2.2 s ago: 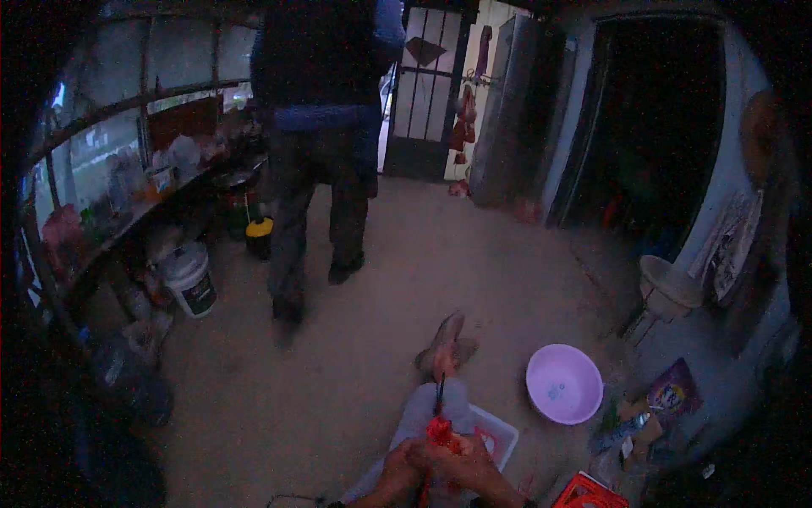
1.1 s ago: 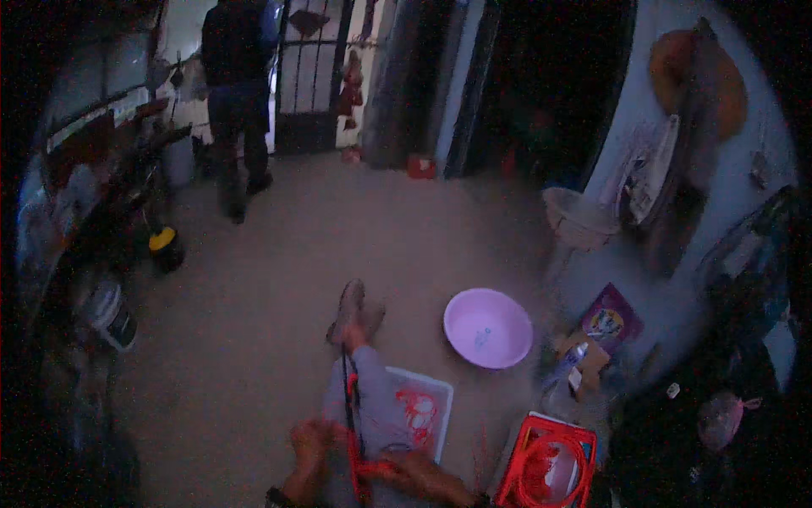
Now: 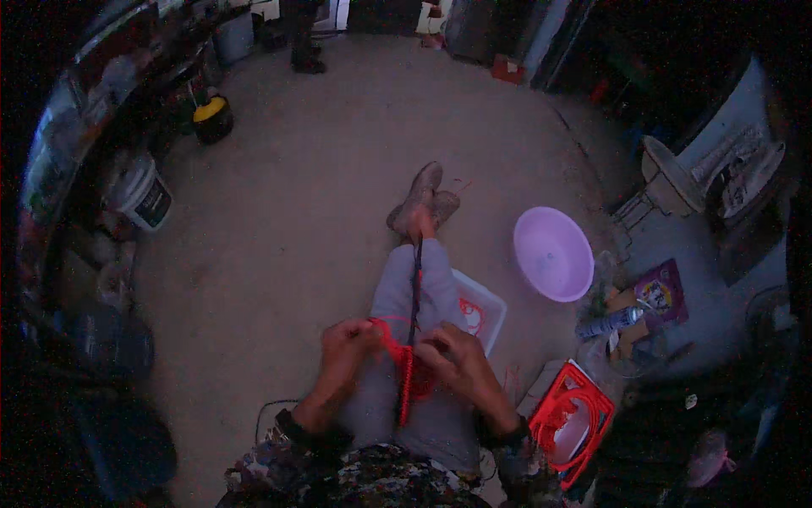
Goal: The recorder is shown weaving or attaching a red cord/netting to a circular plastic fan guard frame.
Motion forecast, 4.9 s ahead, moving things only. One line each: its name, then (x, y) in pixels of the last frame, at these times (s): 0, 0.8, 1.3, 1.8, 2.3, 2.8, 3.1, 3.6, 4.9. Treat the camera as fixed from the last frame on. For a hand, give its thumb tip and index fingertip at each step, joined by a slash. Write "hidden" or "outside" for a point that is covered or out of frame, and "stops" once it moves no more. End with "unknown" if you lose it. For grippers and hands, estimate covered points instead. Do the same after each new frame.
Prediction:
black fan guard frame partly wrapped in red: (411, 333) (415, 324) (414, 320) (403, 336) (402, 335) (395, 331) (391, 339) (395, 331) (397, 328)
bundle of red cord: (401, 354) (577, 329) (488, 352) (454, 375) (475, 346) (397, 302) (398, 315) (387, 323) (432, 316)
left hand: (378, 329)/(378, 333) (394, 318)/(397, 323) (405, 337)/(414, 342) (392, 352)/(412, 357) (386, 349)/(401, 356) (372, 311)/(372, 299) (366, 352)/(371, 346) (385, 363)/(387, 369) (388, 343)/(404, 346)
right hand: (421, 350)/(426, 341) (595, 309)/(585, 314) (487, 346)/(484, 348) (446, 366)/(457, 380) (467, 338)/(472, 337) (408, 305)/(406, 287) (405, 370)/(405, 363) (402, 383)/(396, 368) (439, 317)/(440, 303)

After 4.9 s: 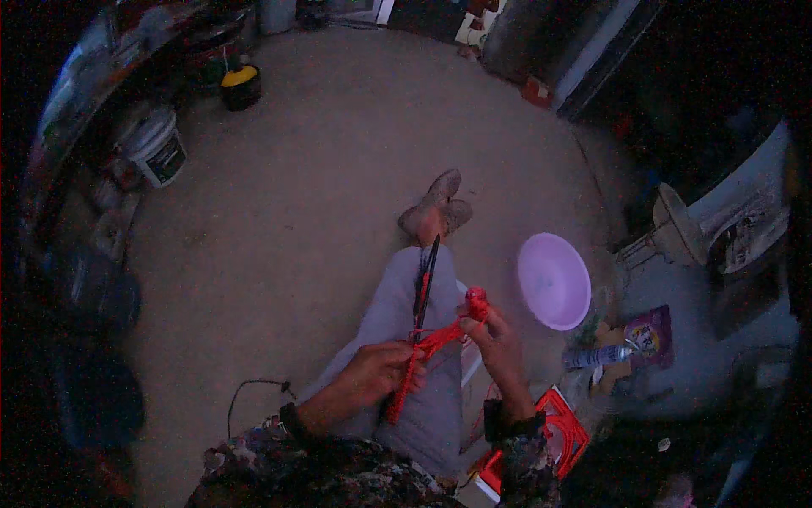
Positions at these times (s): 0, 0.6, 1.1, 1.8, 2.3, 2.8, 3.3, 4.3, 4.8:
black fan guard frame partly wrapped in red: (416, 335) (412, 332) (406, 334) (399, 330) (416, 331) (426, 327) (411, 335) (419, 342) (406, 338)
bundle of red cord: (454, 329) (454, 335) (442, 340) (446, 292) (547, 298) (712, 249) (440, 376) (451, 382) (470, 391)
left hand: (404, 349)/(418, 354) (403, 347)/(410, 358) (397, 347)/(408, 355) (392, 343)/(401, 352) (406, 345)/(416, 352) (412, 348)/(423, 353) (403, 349)/(417, 361) (413, 375)/(436, 379) (395, 360)/(414, 376)
right hand: (462, 331)/(463, 317) (466, 333)/(468, 313) (469, 350)/(458, 335) (450, 289)/(444, 282) (544, 290)/(530, 284) (719, 215)/(709, 197) (425, 371)/(426, 371) (435, 380)/(441, 393) (464, 372)/(468, 385)

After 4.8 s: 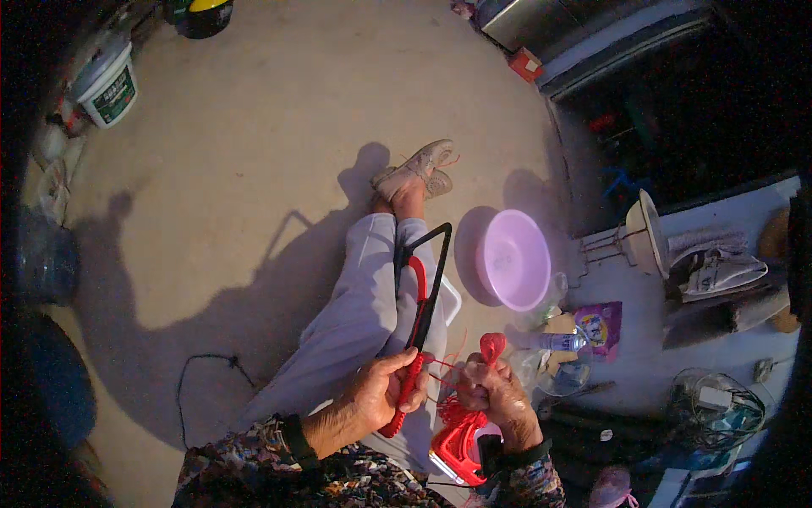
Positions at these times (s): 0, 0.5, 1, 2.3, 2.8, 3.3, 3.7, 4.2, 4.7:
black fan guard frame partly wrapped in red: (416, 330) (400, 334) (399, 333) (396, 329) (397, 330) (420, 343) (400, 332) (396, 323) (404, 330)
bundle of red cord: (476, 381) (473, 360) (465, 350) (459, 358) (447, 350) (434, 309) (412, 295) (384, 339) (433, 330)
left hand: (408, 351)/(425, 366) (386, 332)/(390, 330) (391, 335)/(391, 333) (389, 347)/(399, 360) (388, 349)/(393, 359) (408, 309)/(408, 290) (375, 344)/(377, 339) (383, 370)/(389, 362) (391, 356)/(395, 359)
right hand: (472, 366)/(473, 376) (464, 348)/(468, 364) (455, 335)/(455, 344) (446, 348)/(440, 345) (440, 341)/(435, 334) (427, 315)/(443, 302) (413, 360)/(405, 357) (397, 377)/(392, 374) (451, 336)/(444, 328)

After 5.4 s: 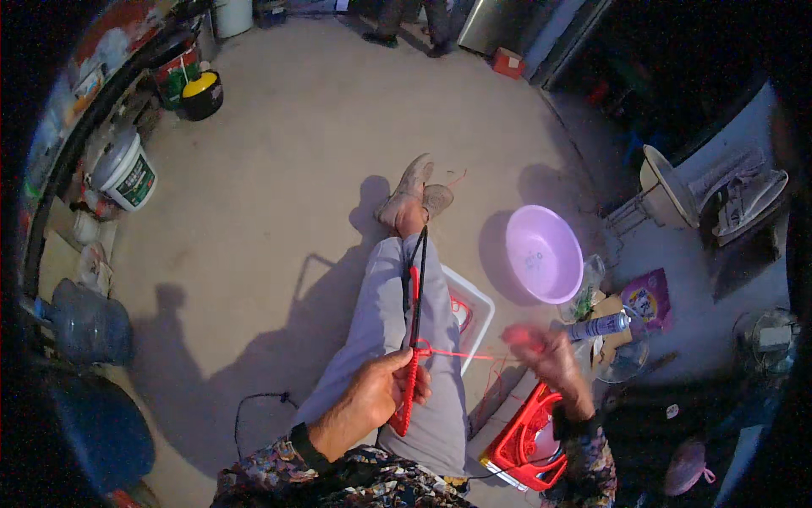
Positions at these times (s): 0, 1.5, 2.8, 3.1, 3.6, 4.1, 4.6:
black fan guard frame partly wrapped in red: (412, 333) (409, 333) (410, 331) (404, 332) (386, 330) (359, 337) (362, 340)
bundle of red cord: (527, 343) (491, 316) (417, 309) (498, 306) (461, 301) (441, 310) (438, 321)
left hand: (402, 352)/(420, 358) (398, 326)/(402, 336) (379, 312)/(384, 316) (368, 324)/(375, 337) (351, 359)/(347, 344) (317, 355)/(322, 348) (322, 357)/(327, 349)
right hand: (513, 346)/(511, 327) (493, 310)/(492, 302) (415, 328)/(415, 319) (522, 272)/(500, 281) (479, 272)/(462, 282) (459, 282)/(440, 292) (453, 294)/(436, 303)

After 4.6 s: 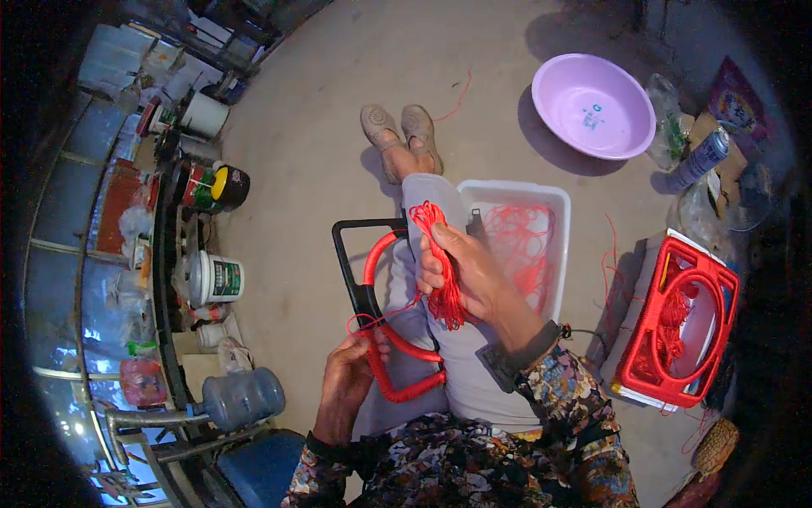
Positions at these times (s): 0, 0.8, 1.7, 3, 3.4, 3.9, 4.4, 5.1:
black fan guard frame partly wrapped in red: (391, 311) (394, 306) (396, 302) (414, 296) (412, 294) (419, 294) (417, 307) (343, 319)
bundle of red cord: (439, 264) (457, 291) (464, 293) (505, 317) (509, 329) (539, 331) (482, 301) (545, 337)
left hand: (366, 340)/(375, 330) (382, 337)/(394, 332) (384, 334)/(401, 329) (414, 318)/(437, 318) (416, 318)/(441, 317) (422, 314)/(448, 308) (444, 324)/(480, 335) (440, 355)/(474, 338)
right hand: (441, 226)/(428, 246) (443, 270)/(451, 274) (455, 281)/(457, 283) (505, 319)/(501, 322) (507, 315)/(512, 324) (534, 313)/(541, 323) (454, 293)/(468, 287) (511, 336)/(499, 316)

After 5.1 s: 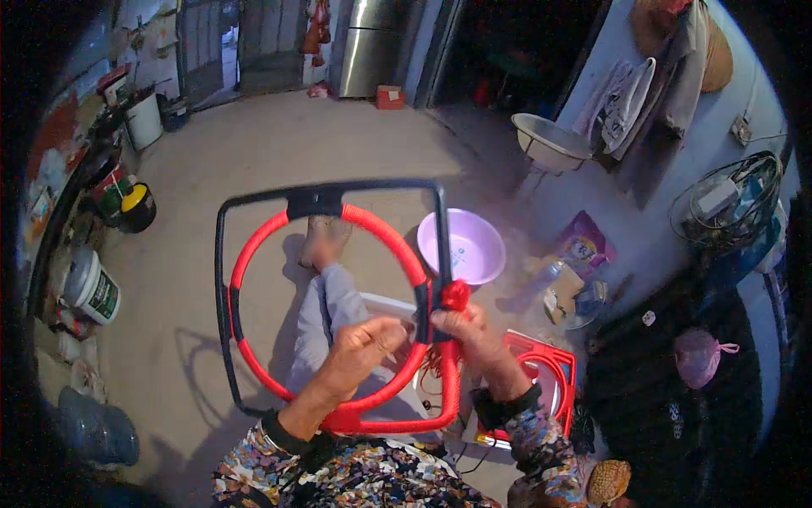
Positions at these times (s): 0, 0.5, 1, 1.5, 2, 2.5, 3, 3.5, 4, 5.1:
black fan guard frame partly wrapped in red: (330, 307) (319, 366) (332, 371) (332, 371) (322, 369) (319, 376) (316, 388) (308, 376) stops
bundle of red cord: (450, 317) (432, 363) (426, 385) (424, 393) (421, 387) (416, 388) (413, 393) (454, 390) (425, 384) (423, 390)
left hand: (396, 329)/(406, 331) (390, 345)/(399, 348) (392, 351)/(399, 357) (411, 341)/(419, 335) (405, 334)/(411, 328) (399, 337)/(404, 331) (390, 341)/(395, 337) (388, 331)/(392, 324) stops
right hand: (435, 315)/(424, 313) (420, 359)/(410, 364) (415, 380)/(411, 394) (412, 386)/(406, 401) (407, 382)/(398, 397) (403, 385)/(398, 403) (398, 394)/(394, 410) (447, 376)/(438, 382) (411, 379)/(408, 394) (409, 392)/(404, 407)

